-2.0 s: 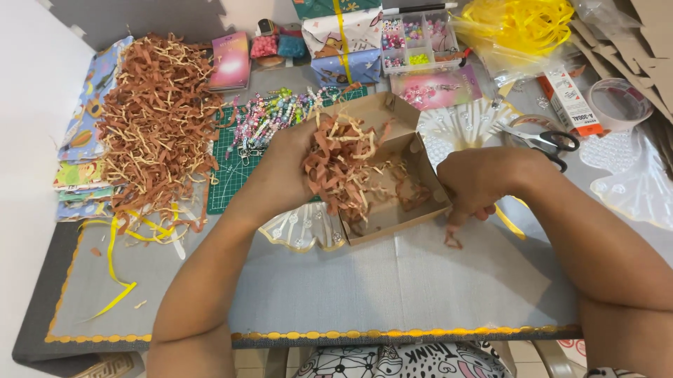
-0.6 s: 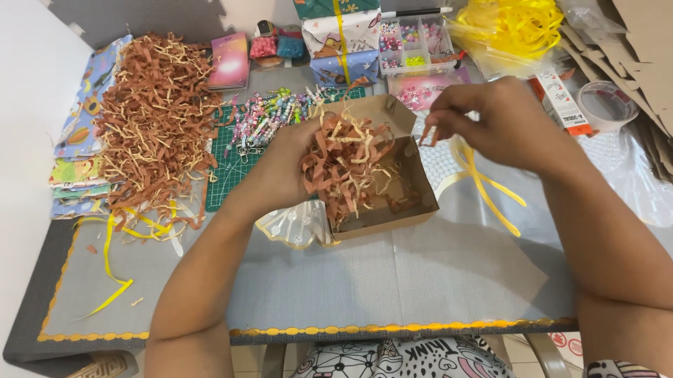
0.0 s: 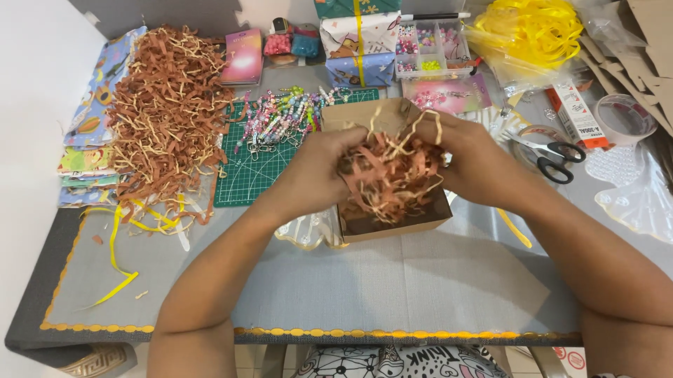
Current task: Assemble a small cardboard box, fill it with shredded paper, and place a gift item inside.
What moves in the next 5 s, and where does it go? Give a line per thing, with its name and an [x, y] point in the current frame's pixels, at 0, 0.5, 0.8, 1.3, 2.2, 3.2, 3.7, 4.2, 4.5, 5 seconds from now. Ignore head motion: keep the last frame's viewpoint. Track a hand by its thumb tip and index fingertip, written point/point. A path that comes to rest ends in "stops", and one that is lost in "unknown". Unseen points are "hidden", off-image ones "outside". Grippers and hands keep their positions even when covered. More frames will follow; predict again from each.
large clump of shredded paper: [391, 173] [402, 151] [403, 160] [394, 158] [406, 161] [389, 194] [373, 178] [389, 132] [385, 179] [382, 186]
left hand: [377, 183]/[375, 165] [381, 190]/[377, 147] [344, 161]/[365, 154] [341, 154]/[350, 143] [335, 147]/[345, 111] [360, 211]/[369, 191] [340, 171]/[354, 152] [328, 141]/[324, 132] [359, 219]/[373, 171] [359, 178]/[361, 143]
right hand: [418, 169]/[408, 143] [437, 144]/[433, 122] [437, 139]/[428, 112] [457, 137]/[439, 113] [421, 161]/[414, 126] [430, 180]/[404, 150] [409, 222]/[391, 151] [462, 109]/[452, 96] [444, 170]/[395, 149] [410, 177]/[411, 154]

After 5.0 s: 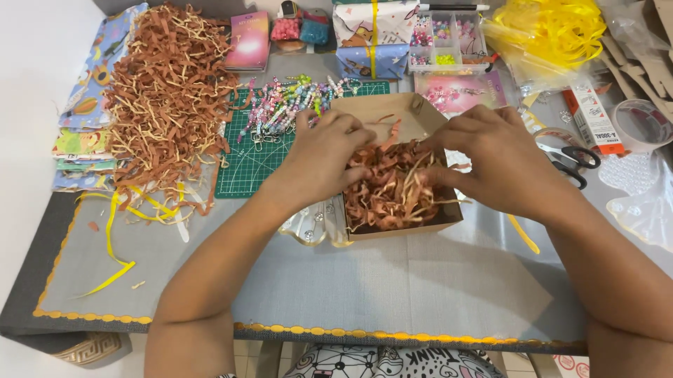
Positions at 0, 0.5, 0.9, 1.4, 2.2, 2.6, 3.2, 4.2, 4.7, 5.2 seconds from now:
large clump of shredded paper: [391, 186] [396, 171] [397, 159] [402, 156] [403, 156] [408, 126] [413, 156] [380, 185] [390, 187] [388, 187]
left hand: [366, 175]/[370, 140] [380, 168]/[386, 130] [342, 160]/[343, 151] [384, 140]/[390, 126] [376, 168]/[383, 144] [316, 141]/[318, 127] [351, 164]/[380, 121] [376, 174]/[370, 143] [112, 85]/[77, 79] [164, 100]/[175, 68]
right hand: [421, 179]/[424, 155] [430, 172]/[426, 149] [483, 134]/[467, 117] [402, 202]/[409, 109] [442, 149]/[431, 131] [515, 94]/[508, 91] [461, 143]/[448, 119] [398, 210]/[396, 175] [404, 204]/[398, 178] [397, 212]/[391, 199]

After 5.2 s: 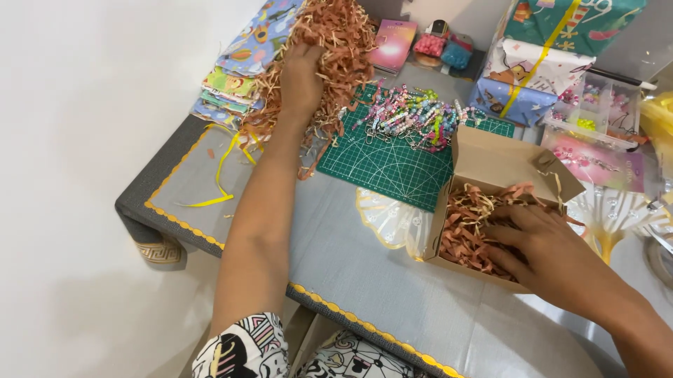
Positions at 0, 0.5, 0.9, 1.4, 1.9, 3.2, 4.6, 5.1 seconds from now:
left hand: [302, 74]/[324, 50] [296, 73]/[280, 32] [287, 70]/[294, 51] [293, 144]/[261, 101] [240, 151]/[228, 131] [274, 85]/[280, 81] [311, 96]/[301, 79] [304, 104]/[293, 85]
right hand: [485, 252]/[481, 238] [495, 247]/[502, 233] [513, 235]/[520, 213] [492, 255]/[499, 241] [490, 253]/[493, 236] [359, 133]/[363, 119] unknown

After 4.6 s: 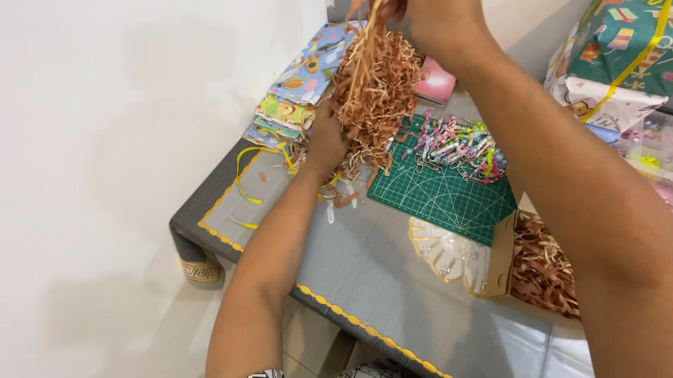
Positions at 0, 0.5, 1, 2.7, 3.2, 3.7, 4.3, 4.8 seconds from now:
small brown cardboard box: [531, 262] [531, 262] [531, 262] [531, 262] [531, 262] [531, 262] [556, 249] [551, 247]
large clump of shredded paper: [543, 268] [543, 268] [543, 268] [543, 268] [543, 268] [543, 268] [564, 275] [567, 283]
small tuft of shredded paper: hidden hidden [347, 29] [392, 19] [434, 39] [656, 235] hidden hidden
left hand: [359, 124]/[350, 108] [349, 131]/[340, 113] [388, 121]/[364, 71] [349, 133]/[346, 138] [354, 144]/[355, 120] [414, 140]/[407, 117] [556, 294]/[522, 270] [548, 286]/[572, 261]

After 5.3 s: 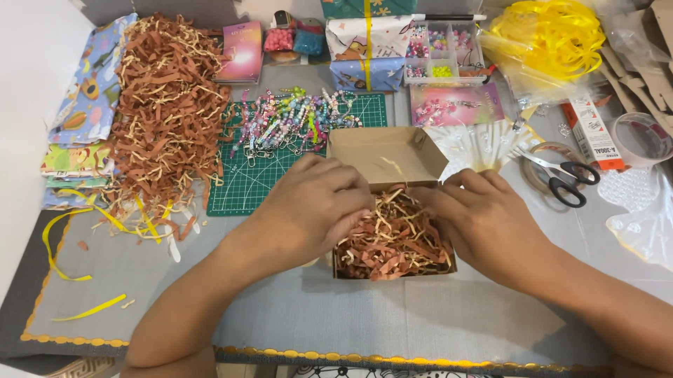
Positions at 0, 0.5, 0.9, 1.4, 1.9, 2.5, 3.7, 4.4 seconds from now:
small brown cardboard box: [390, 205] [397, 196] [397, 196] [397, 196] [397, 180] [397, 150] [400, 159] [404, 141]
large clump of shredded paper: [393, 236] [398, 222] [402, 225] [403, 218] [401, 203] [421, 205] stops
pink packet with beaded charm: [454, 106] [454, 106] [454, 106] [454, 106] [454, 106] [454, 106] [484, 108] [573, 49]
left hand: [369, 215]/[373, 209] [351, 201]/[360, 209] [372, 222]/[396, 187] [361, 225]/[388, 184] [370, 251]/[382, 232] [389, 209]/[413, 180] [363, 148]/[354, 126] [368, 118]/[332, 85]
right hand: [429, 216]/[410, 194] [441, 208]/[434, 192] [431, 199]/[414, 182] [445, 206]/[445, 188] [415, 270]/[415, 241] [495, 115]/[521, 106] [497, 104]/[523, 95] [608, 55]/[646, 33]

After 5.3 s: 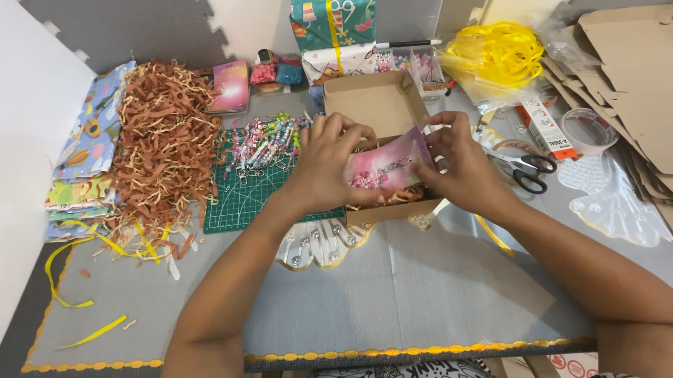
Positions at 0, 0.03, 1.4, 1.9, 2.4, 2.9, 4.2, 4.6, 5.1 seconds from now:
small brown cardboard box: [383, 152] [383, 152] [383, 152] [383, 152] [383, 152] [382, 147] [401, 153] [404, 165] [385, 145]
left hand: [382, 203]/[373, 142] [383, 202]/[374, 144] [342, 182]/[335, 177] [314, 159]/[317, 151] [329, 159]/[328, 141] [334, 134]/[330, 108] [341, 153]/[348, 116] [381, 199]/[358, 116] [337, 160]/[333, 116]
right hand: [415, 169]/[431, 125] [413, 170]/[430, 126] [414, 181]/[415, 171] [439, 145]/[435, 132] [419, 167]/[418, 154] [417, 161]/[419, 155] [430, 139]/[433, 108] [429, 143]/[428, 123] [433, 159]/[426, 116]

